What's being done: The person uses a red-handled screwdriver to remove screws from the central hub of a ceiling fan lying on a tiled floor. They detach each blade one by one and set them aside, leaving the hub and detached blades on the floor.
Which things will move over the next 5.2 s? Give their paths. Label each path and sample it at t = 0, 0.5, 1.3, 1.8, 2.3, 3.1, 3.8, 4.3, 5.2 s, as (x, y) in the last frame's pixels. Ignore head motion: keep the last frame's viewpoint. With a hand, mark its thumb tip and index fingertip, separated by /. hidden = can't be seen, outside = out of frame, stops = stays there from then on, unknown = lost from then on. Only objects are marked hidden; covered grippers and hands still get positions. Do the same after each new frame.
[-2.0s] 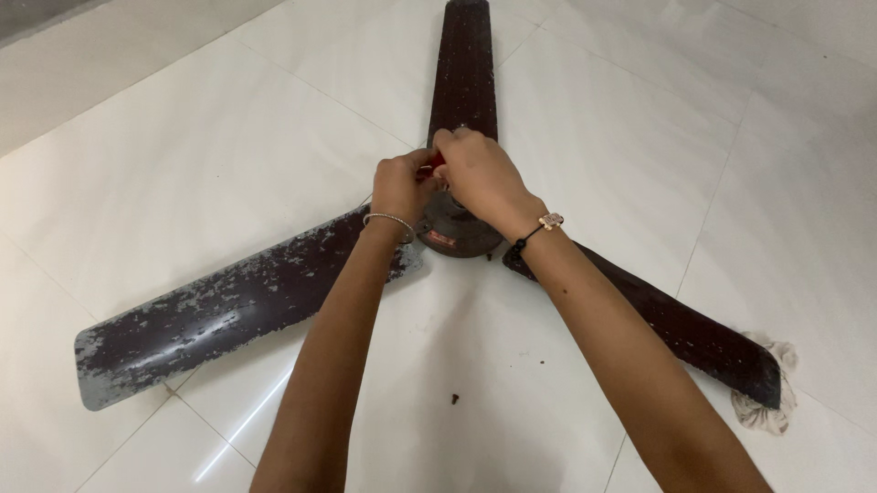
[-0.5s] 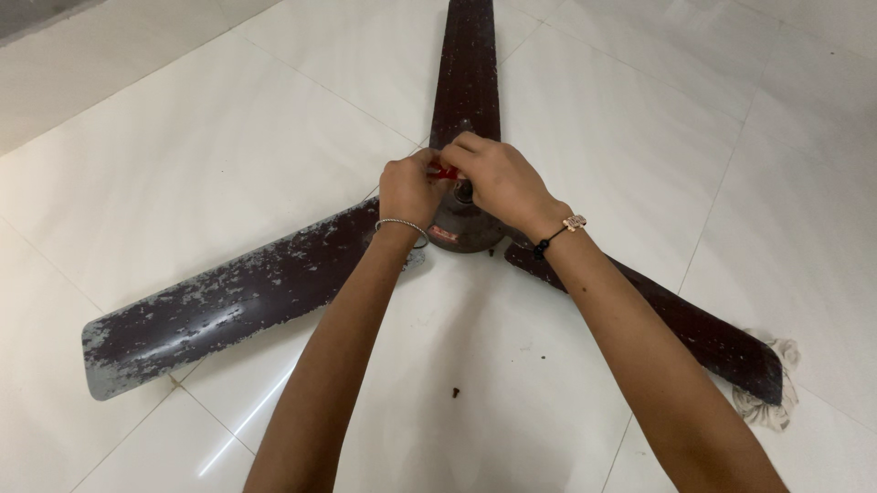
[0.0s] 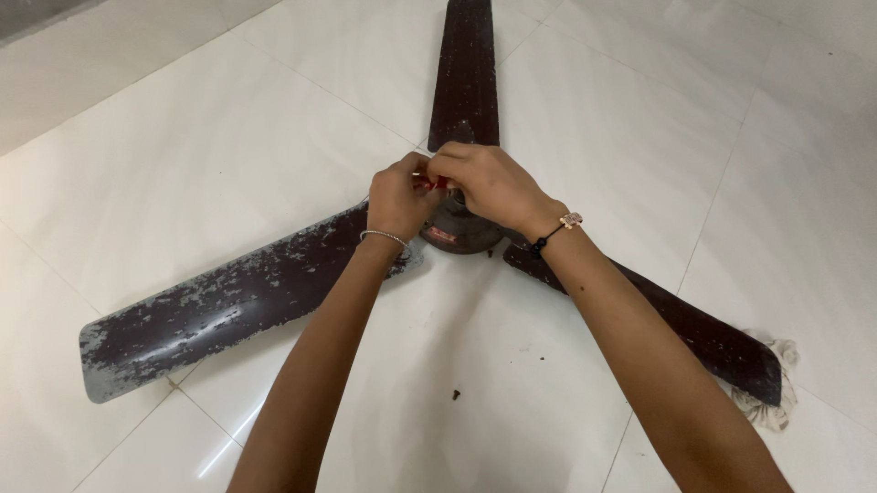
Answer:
red-handled screwdriver: (437, 182) (433, 177) (441, 169) (444, 161) (450, 163) (457, 161) (494, 166) (484, 168) (501, 175)
left hand: (441, 189)/(433, 172) (424, 187)/(432, 177) (442, 178)/(448, 156) (443, 177)/(448, 153) (444, 179)/(452, 155) (444, 178)/(453, 147) (456, 194)/(459, 163) (456, 200)/(460, 171) (446, 203)/(448, 177)
right hand: (453, 180)/(435, 177) (446, 174)/(423, 175) (465, 171)/(442, 172) (441, 160)/(458, 152) (447, 163)/(466, 157) (468, 150)/(470, 141) (508, 148)/(515, 151) (498, 144)/(506, 149) (527, 155)/(529, 158)

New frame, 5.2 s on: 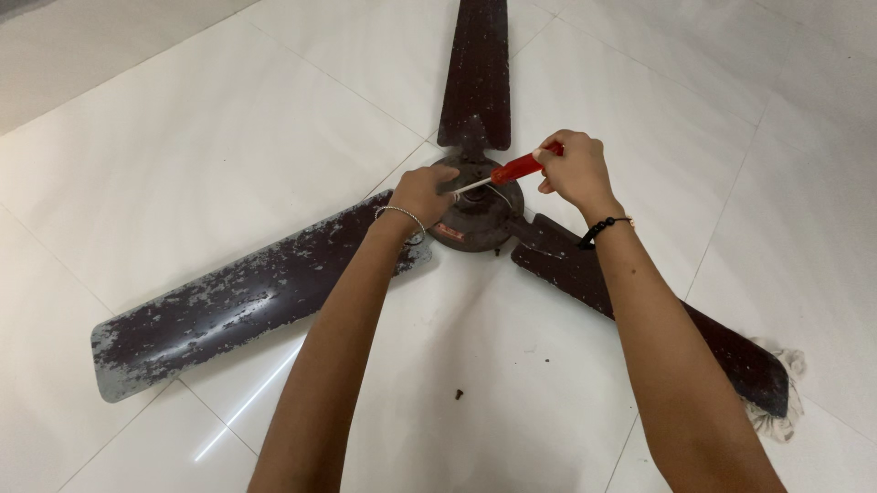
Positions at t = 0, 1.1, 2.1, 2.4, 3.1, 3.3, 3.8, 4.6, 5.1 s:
red-handled screwdriver: (510, 171) (509, 171) (503, 169) (466, 155) (441, 160) (443, 142) (438, 159) (440, 158) (449, 140)
left hand: (453, 198)/(455, 172) (378, 277)/(396, 234) (374, 287)/(396, 243) (424, 205)/(407, 159) (440, 166)/(446, 130) (442, 162)/(439, 106) (444, 166)/(447, 138) (445, 165)/(454, 148) (447, 169)/(449, 140)
right hand: (538, 151)/(540, 154) (543, 149)/(543, 153) (536, 146)/(537, 150) (486, 141)/(481, 129) (450, 159)/(438, 161) (433, 151)/(446, 133) (455, 158)/(439, 155) (467, 157)/(446, 153) (441, 155)/(456, 145)

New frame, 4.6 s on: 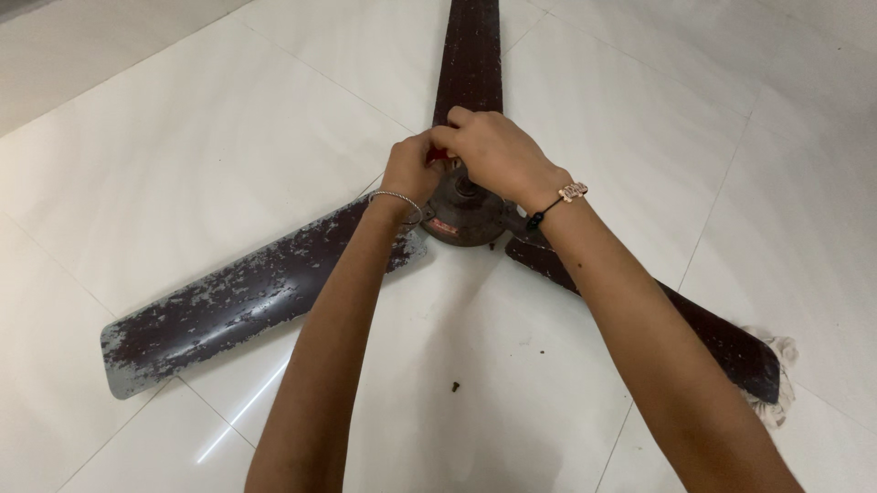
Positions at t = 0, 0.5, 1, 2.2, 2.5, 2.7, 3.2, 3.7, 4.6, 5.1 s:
red-handled screwdriver: (437, 153) (445, 136) (438, 150) (442, 145) (441, 153) (441, 159) (438, 154) (452, 159) (440, 156) (434, 178)
left hand: (443, 161)/(450, 144) (444, 165)/(446, 137) (444, 161)/(447, 136) (446, 160)/(446, 131) (444, 163)/(449, 139) (444, 169)/(451, 143) (452, 164)/(450, 146) (452, 171)/(454, 148) (447, 172)/(443, 152) (439, 189)/(438, 172)
right hand: (462, 152)/(443, 148) (437, 150)/(452, 140) (460, 146)/(440, 137) (467, 141)/(454, 127) (467, 147)/(438, 143) (466, 154)/(446, 154) (447, 153)/(457, 143) (453, 175)/(445, 157) (443, 169)/(442, 152) (446, 193)/(444, 194)

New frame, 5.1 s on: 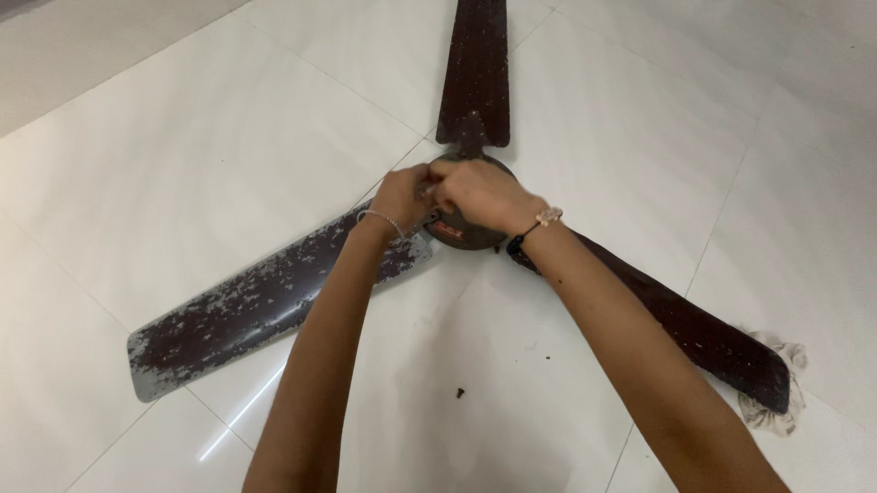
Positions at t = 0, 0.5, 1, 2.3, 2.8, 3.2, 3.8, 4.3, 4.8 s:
red-handled screwdriver: (433, 186) (448, 170) (452, 166) (463, 150) (492, 147) (435, 158) stops
left hand: (438, 197)/(437, 179) (436, 184)/(450, 159) (442, 182)/(453, 157) (456, 170)/(458, 136) (446, 194)/(447, 155) (436, 174)/(429, 135) (443, 162)/(446, 142) (441, 161)/(443, 141) (439, 159)/(437, 140)
right hand: (444, 201)/(443, 203) (481, 174)/(454, 165) (456, 168)/(463, 157) (471, 128)/(479, 124) (515, 117)/(521, 117) (452, 150)/(438, 146) (452, 158)/(430, 150) (435, 148)/(450, 130) (431, 160)/(421, 141)

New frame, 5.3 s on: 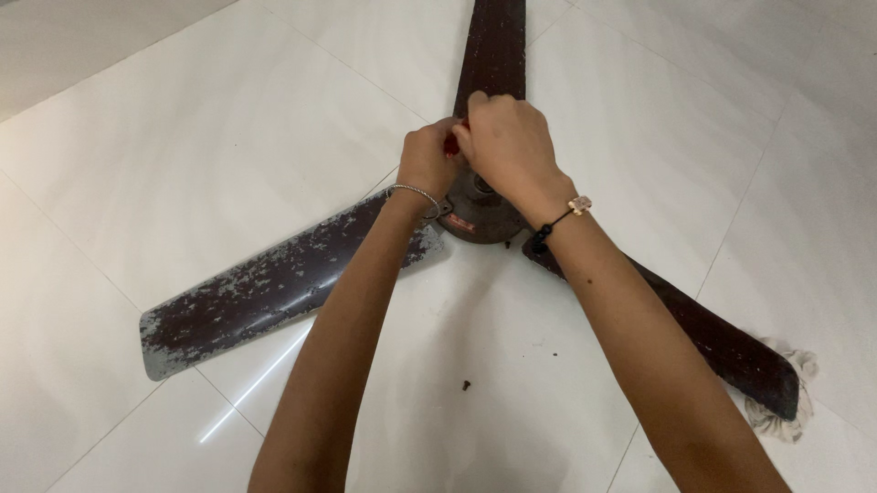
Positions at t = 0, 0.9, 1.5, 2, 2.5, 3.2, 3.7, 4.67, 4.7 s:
red-handled screwdriver: (454, 141) (456, 136) (451, 143) (449, 153) (538, 151) (577, 163) (576, 161) (565, 153) (564, 153)
left hand: (461, 147)/(464, 130) (460, 153)/(464, 135) (457, 155)/(463, 133) (463, 160)/(463, 145) (521, 170)/(530, 139) (575, 178)/(581, 150) (573, 176)/(576, 151) (564, 164)/(566, 132) (564, 165)/(566, 133)
right hand: (457, 133)/(471, 125) (452, 144)/(467, 135) (461, 152)/(459, 136) (468, 153)/(459, 143) (557, 138)/(553, 134) (597, 151)/(595, 148) (595, 150)/(590, 149) (583, 149)/(577, 143) (583, 149)/(577, 143)

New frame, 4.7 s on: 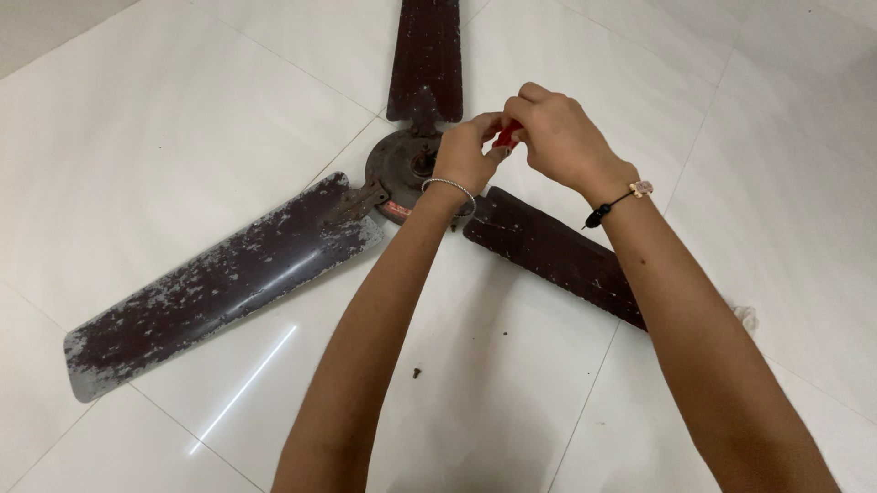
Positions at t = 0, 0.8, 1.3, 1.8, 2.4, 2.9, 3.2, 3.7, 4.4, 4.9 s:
red-handled screwdriver: (504, 137) (510, 132) (504, 128) (513, 126) (504, 124) (498, 120) (492, 106) (500, 120) (523, 128) (516, 129)
dark brown three-blade ceiling fan: (415, 177) (415, 177) (423, 173) stops
left hand: (506, 149)/(505, 116) (519, 147)/(516, 121) (426, 215)/(432, 183) stops
right hand: (522, 132)/(515, 126) (513, 134)/(524, 120) (509, 109)/(513, 98) (534, 55)/(546, 90) (522, 48)/(522, 89) (532, 36)/(514, 71) (488, 58)/(511, 56) (511, 92)/(495, 77) (547, 117)/(528, 104) (524, 120)/(519, 104)

